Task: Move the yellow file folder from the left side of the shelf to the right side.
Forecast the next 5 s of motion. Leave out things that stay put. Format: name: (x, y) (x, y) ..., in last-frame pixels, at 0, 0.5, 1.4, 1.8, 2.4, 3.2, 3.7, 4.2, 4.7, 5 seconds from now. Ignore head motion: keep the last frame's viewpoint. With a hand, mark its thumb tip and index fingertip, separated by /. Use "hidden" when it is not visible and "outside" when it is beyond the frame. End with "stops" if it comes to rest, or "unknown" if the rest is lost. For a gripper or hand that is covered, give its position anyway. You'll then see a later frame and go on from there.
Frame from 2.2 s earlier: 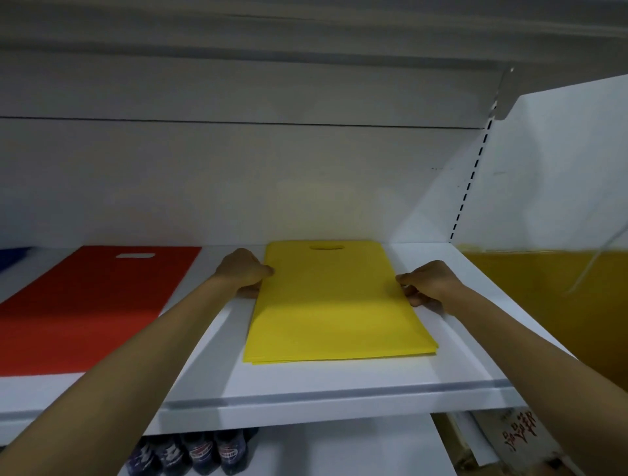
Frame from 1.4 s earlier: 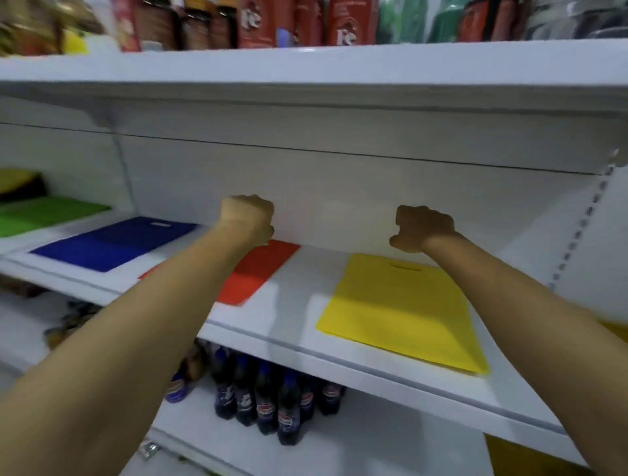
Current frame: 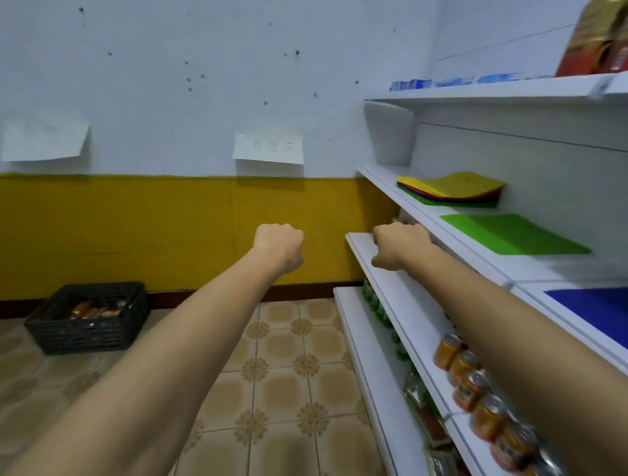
yellow flat bag with cut-out handle: (454, 184) (454, 184) (454, 184) (454, 184) (457, 197) (519, 212) (614, 302) outside hidden hidden
left hand: (300, 248)/(289, 245) (300, 198)/(294, 196) (396, 170)/(396, 171) (416, 170)/(416, 171) (432, 179)/(433, 177) (488, 178)/(487, 180) (570, 228)/(550, 226) outside unknown
right hand: (380, 252)/(379, 245) (342, 200)/(343, 195) (462, 185)/(467, 186) (460, 182)/(467, 197) (471, 189)/(471, 195) (538, 196)/(542, 204) outside outside unknown

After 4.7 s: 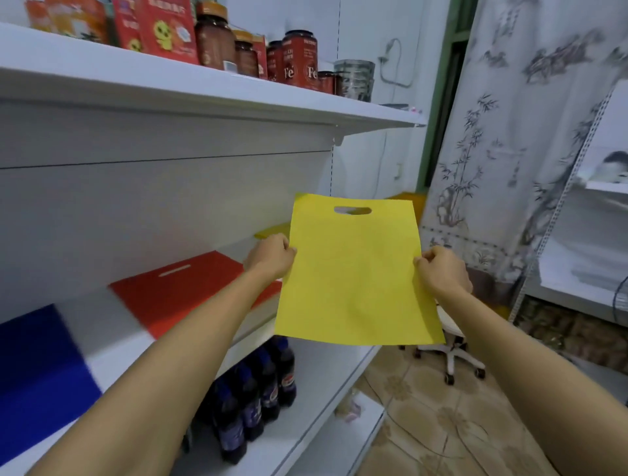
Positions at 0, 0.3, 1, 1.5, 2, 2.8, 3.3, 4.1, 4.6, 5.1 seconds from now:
yellow flat bag with cut-out handle: (356, 272) (344, 246) (327, 228) (321, 241) (318, 243) stops
left hand: (293, 245)/(286, 254) (292, 225)/(286, 230) (286, 222)/(287, 230) (288, 239)/(290, 242) (284, 242)/(287, 248) (284, 242)/(288, 250) (223, 231)/(210, 236) unknown
right hand: (418, 254)/(420, 263) (394, 233)/(401, 247) (349, 205)/(352, 208) (337, 220)/(339, 223) (334, 226)/(339, 230) (344, 221)/(347, 223) (285, 212)/(279, 208) outside unknown

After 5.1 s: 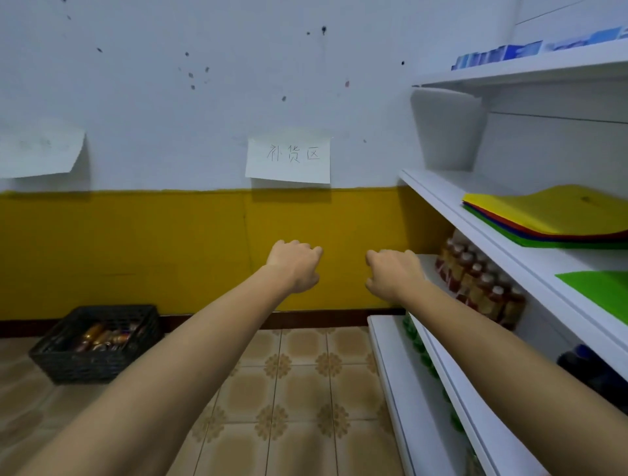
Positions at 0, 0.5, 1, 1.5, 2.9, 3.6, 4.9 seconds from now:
yellow flat bag with cut-out handle: (554, 210) (554, 210) (554, 210) (554, 210) (586, 204) outside hidden
left hand: (320, 270)/(317, 249) (345, 232)/(340, 220) (427, 190)/(426, 182) (497, 190)/(504, 184) (546, 183)/(539, 187) outside unknown
right hand: (368, 270)/(370, 261) (398, 232)/(404, 230) (467, 195)/(469, 188) (571, 207)/(589, 203) (618, 186)/(623, 185) outside unknown

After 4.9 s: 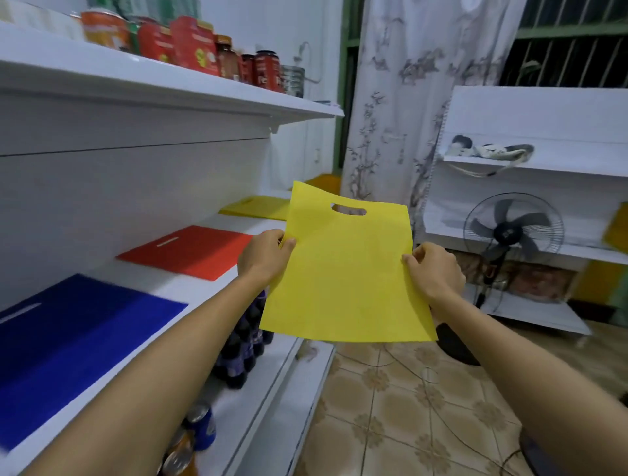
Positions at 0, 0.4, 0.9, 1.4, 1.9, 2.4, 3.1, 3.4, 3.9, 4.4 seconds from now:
yellow flat bag with cut-out handle: (348, 270) (355, 233) (354, 216) (339, 198) (294, 199) (275, 209) (276, 212) (273, 212) (273, 212) hidden
left hand: (290, 236)/(278, 251) (311, 205)/(300, 215) (317, 195)/(310, 205) (309, 181)/(306, 190) (263, 187)/(265, 192) (253, 205)/(245, 205) (259, 213)/(262, 214) (260, 210)/(257, 216) (245, 199)/(237, 201) (278, 331)/(284, 329)
right hand: (408, 251)/(414, 258) (403, 220)/(407, 226) (392, 205)/(396, 211) (364, 189)/(365, 194) (315, 186)/(315, 189) (290, 190)/(290, 191) (288, 199)/(288, 200) (287, 197)/(287, 197) (258, 192)/(247, 183) (223, 264)/(200, 262)

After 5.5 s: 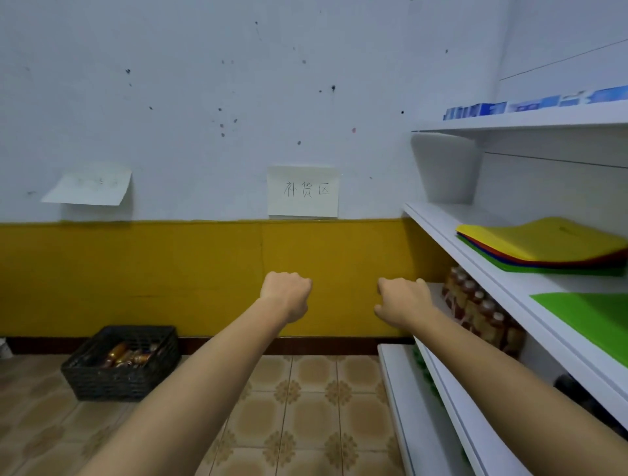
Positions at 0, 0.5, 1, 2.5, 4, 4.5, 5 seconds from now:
yellow flat bag with cut-out handle: (545, 239) (545, 239) (545, 239) (535, 251) (549, 265) outside hidden
left hand: (301, 290)/(299, 287) (322, 267)/(320, 264) (339, 224)/(340, 218) (507, 232)/(507, 232) (540, 236)/(535, 247) outside unknown
right hand: (376, 297)/(381, 289) (373, 275)/(376, 269) (373, 234)/(379, 227) (555, 255)/(560, 265) (572, 276)/(582, 277) outside unknown

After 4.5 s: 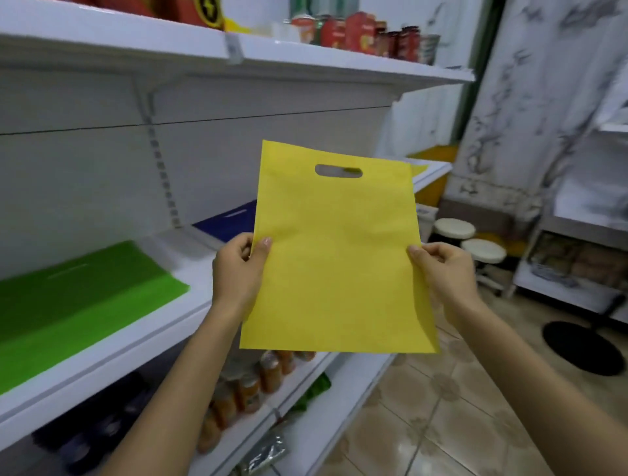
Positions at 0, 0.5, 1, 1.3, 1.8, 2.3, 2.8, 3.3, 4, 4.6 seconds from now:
yellow flat bag with cut-out handle: (339, 253) (436, 216) (443, 188) (450, 188) (477, 171) (446, 164) (410, 159) (401, 166) (408, 160) (408, 160)
left hand: (266, 234)/(270, 249) (379, 202)/(382, 211) (406, 172)/(403, 184) (417, 173)/(413, 184) (444, 167)/(448, 172) (414, 162)/(415, 165) (381, 159)/(372, 156) (374, 167)/(366, 170) (375, 169)/(364, 162) (394, 166)/(381, 152)
right hand: (410, 243)/(408, 255) (498, 207)/(496, 216) (493, 190)/(489, 194) (496, 191)/(493, 193) (509, 170)/(506, 174) (460, 164)/(460, 165) (414, 154)/(414, 158) (400, 163)/(398, 162) (403, 154)/(399, 149) (394, 159)/(380, 149)

